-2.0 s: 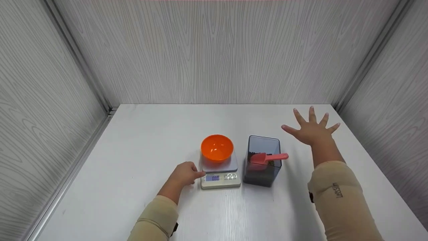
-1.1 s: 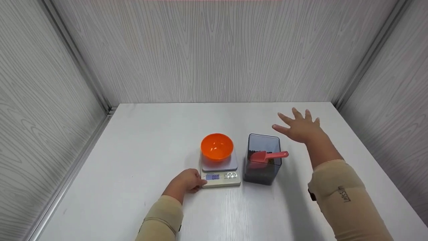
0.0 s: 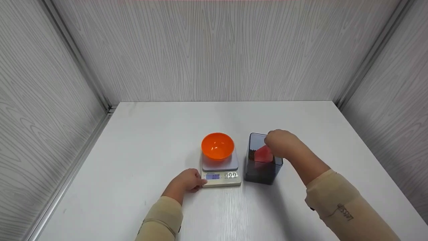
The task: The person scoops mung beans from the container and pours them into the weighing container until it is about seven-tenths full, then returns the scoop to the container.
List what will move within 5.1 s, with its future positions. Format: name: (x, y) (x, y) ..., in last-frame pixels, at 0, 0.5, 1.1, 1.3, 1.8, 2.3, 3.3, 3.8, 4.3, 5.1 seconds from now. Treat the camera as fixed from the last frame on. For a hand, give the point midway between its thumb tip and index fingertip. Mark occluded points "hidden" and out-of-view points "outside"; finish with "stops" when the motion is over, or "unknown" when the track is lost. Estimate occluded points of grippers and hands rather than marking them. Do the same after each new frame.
right hand: (270, 146) (274, 145) (267, 150) (266, 152) (265, 156) (266, 155) (261, 157) (261, 156) (265, 154) (272, 153)

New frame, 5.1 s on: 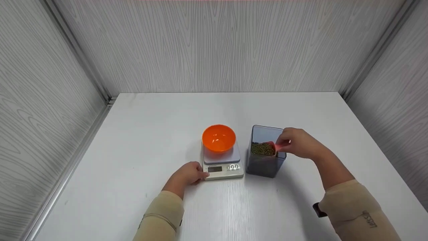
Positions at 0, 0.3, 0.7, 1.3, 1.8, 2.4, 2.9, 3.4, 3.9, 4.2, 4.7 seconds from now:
pink plastic scoop: (272, 148) (272, 147) (273, 148) (273, 147) (276, 147) (277, 147) (277, 145) (272, 135) (256, 128) (246, 130) (243, 134)
right hand: (274, 146) (276, 146) (277, 146) (279, 145) (282, 146) (282, 146) (284, 145) (279, 135) (263, 128) (252, 129) (248, 132)

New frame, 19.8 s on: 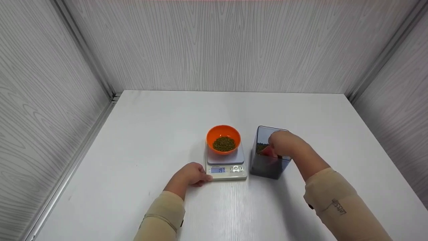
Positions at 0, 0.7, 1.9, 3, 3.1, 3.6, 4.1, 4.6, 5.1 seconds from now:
pink plastic scoop: (269, 151) (267, 152) (271, 150) (278, 148) (278, 148) (280, 149) (282, 149) (281, 148) (281, 139)
right hand: (273, 149) (268, 151) (273, 148) (283, 148) (284, 148) (286, 147) (287, 148) (288, 147) (287, 140)

